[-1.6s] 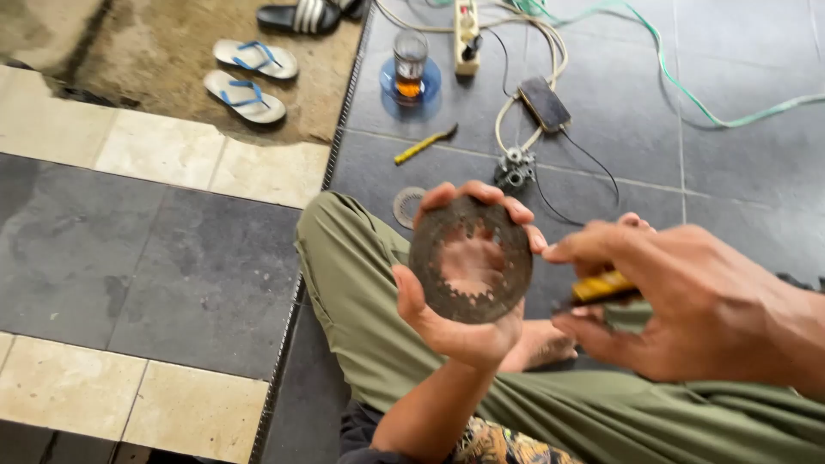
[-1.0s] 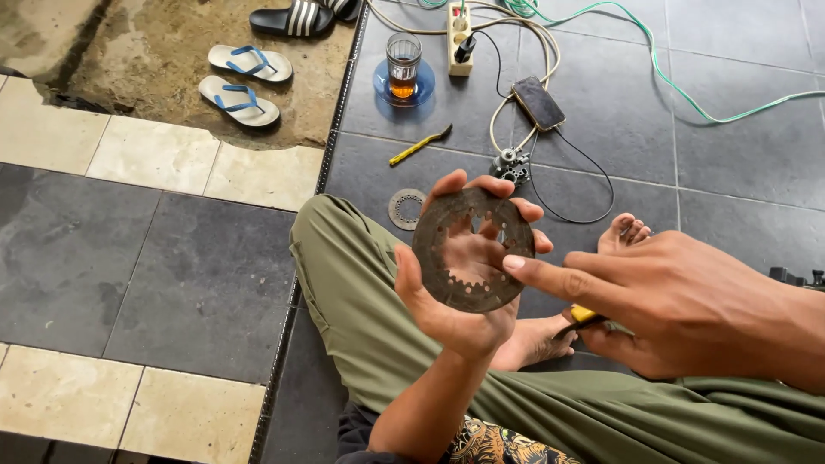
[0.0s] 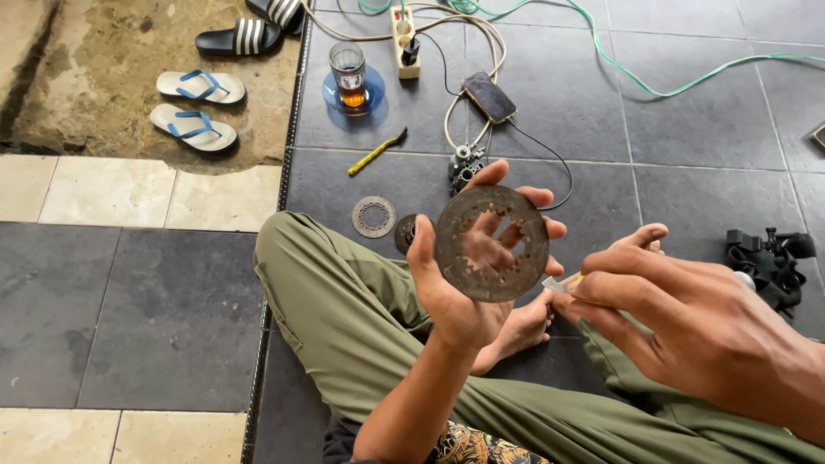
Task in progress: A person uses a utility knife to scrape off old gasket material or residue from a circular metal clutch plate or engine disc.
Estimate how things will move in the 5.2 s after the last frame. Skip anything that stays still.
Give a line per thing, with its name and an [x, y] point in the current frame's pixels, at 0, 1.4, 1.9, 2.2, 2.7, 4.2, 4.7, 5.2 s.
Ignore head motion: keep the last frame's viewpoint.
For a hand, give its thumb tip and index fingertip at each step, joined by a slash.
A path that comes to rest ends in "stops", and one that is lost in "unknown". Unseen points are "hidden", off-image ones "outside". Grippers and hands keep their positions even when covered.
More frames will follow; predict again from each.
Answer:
dark round metal clutch plate: [491, 244] [500, 258] [483, 253] [483, 254] [489, 259] stops
yellow utility knife: [574, 281] [584, 296] [571, 295] [573, 292] [576, 289] stops
left hand: [418, 216]/[499, 166] [439, 239]/[508, 181] [412, 235]/[490, 177] [417, 234]/[492, 180] [422, 235]/[504, 187] stops
right hand: [588, 315]/[588, 286] [587, 322]/[566, 302] [596, 308]/[590, 295] [586, 307]/[579, 294] [583, 299]/[577, 291] [583, 300]/[587, 295] [585, 303]/[574, 289] [583, 304]/[579, 299]

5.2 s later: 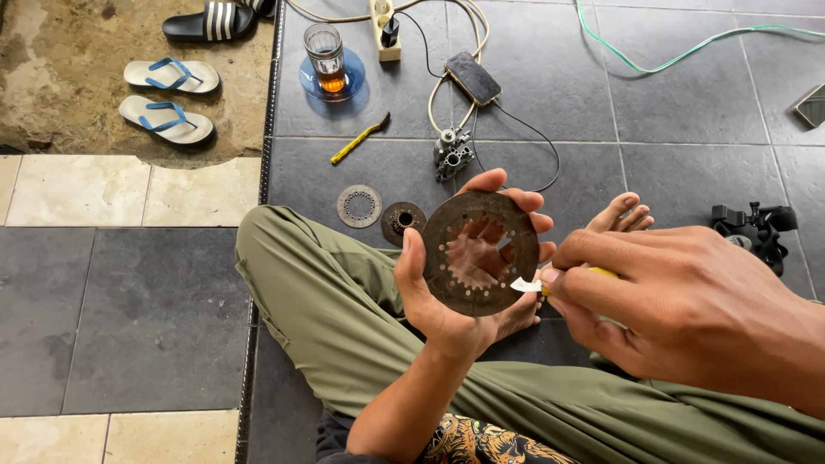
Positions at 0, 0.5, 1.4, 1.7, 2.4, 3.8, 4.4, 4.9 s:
yellow utility knife: [575, 280] [576, 280] [573, 276] [575, 272] [563, 300] [581, 255] [584, 248] [585, 246]
left hand: [409, 227]/[496, 175] [410, 227]/[497, 175] [412, 225]/[500, 175] [412, 223]/[499, 173] [400, 225]/[479, 169] stops
right hand: [575, 293]/[572, 288] [578, 293]/[583, 294] [573, 291]/[573, 284] [574, 288]/[568, 281] [563, 322]/[536, 266] [564, 279]/[564, 264] [569, 269]/[563, 255] [570, 273]/[563, 250]

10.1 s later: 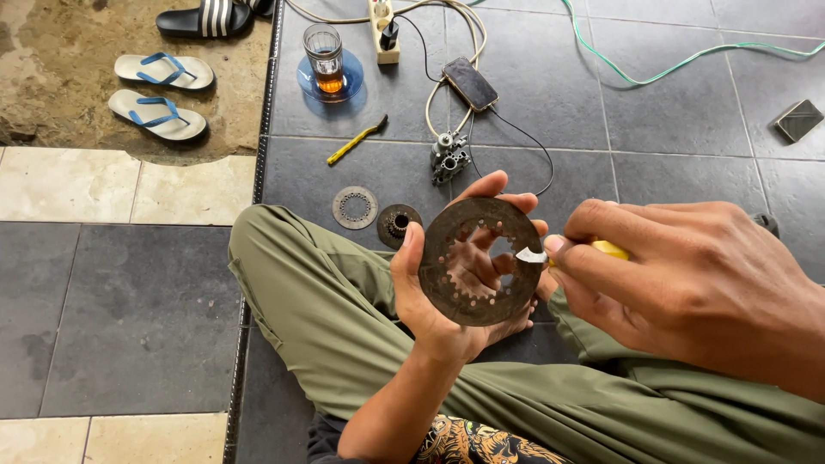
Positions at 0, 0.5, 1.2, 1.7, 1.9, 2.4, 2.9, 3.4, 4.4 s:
dark round metal clutch plate: [481, 260] [480, 261] [477, 257] [472, 247] [475, 243] [478, 251] [482, 257] stops
yellow utility knife: [589, 253] [589, 253] [569, 299] [604, 242] [587, 246] [567, 252] [577, 246] stops
left hand: [411, 225]/[497, 177] [411, 225]/[498, 178] [411, 222]/[490, 179] [410, 218]/[465, 162] [402, 208]/[473, 164] [411, 218]/[486, 163] [418, 223]/[494, 169] stops
right hand: [570, 274]/[576, 263] [574, 275]/[576, 264] [577, 303]/[518, 250] [583, 265]/[598, 210] [569, 262]/[585, 229] [563, 268]/[578, 252] [571, 263]/[569, 252] [572, 269]/[583, 262] [564, 269]/[555, 246]

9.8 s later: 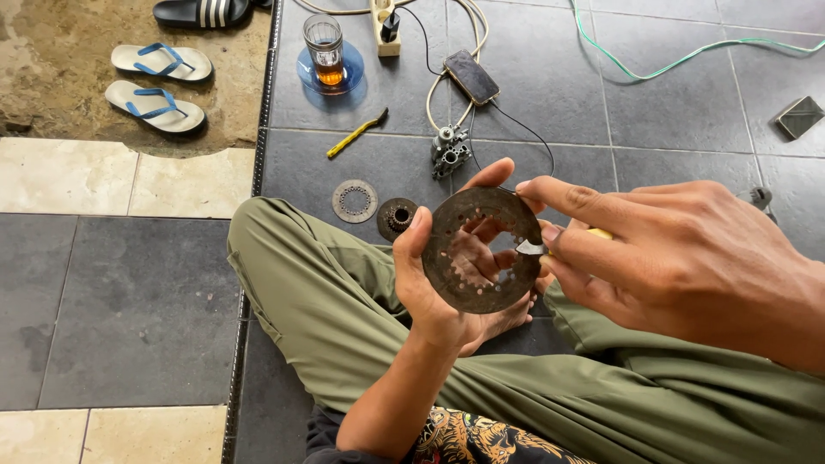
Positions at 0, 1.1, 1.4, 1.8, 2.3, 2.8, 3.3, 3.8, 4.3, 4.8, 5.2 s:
left hand: [425, 210]/[501, 164] [426, 209]/[504, 166] [423, 209]/[504, 166] [423, 208]/[503, 165] [423, 208]/[502, 165] [424, 208]/[504, 165] [422, 210]/[497, 164] [413, 219]/[488, 162] stops

